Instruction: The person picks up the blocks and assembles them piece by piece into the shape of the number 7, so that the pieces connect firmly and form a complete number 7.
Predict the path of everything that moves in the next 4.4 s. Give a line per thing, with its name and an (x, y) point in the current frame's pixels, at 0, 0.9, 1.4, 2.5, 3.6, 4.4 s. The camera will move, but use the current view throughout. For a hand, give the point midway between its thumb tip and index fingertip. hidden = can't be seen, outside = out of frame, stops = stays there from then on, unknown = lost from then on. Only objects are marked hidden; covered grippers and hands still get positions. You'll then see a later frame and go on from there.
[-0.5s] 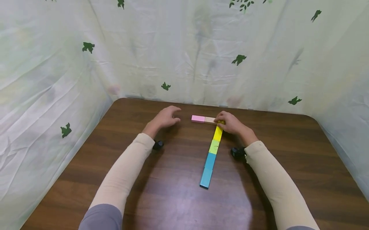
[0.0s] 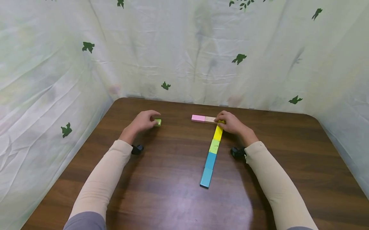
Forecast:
small light green block: (158, 122) (158, 123) (158, 121) (175, 116) (187, 117) (189, 117)
left hand: (154, 118) (152, 122) (153, 121) (170, 116) (182, 116) (184, 116)

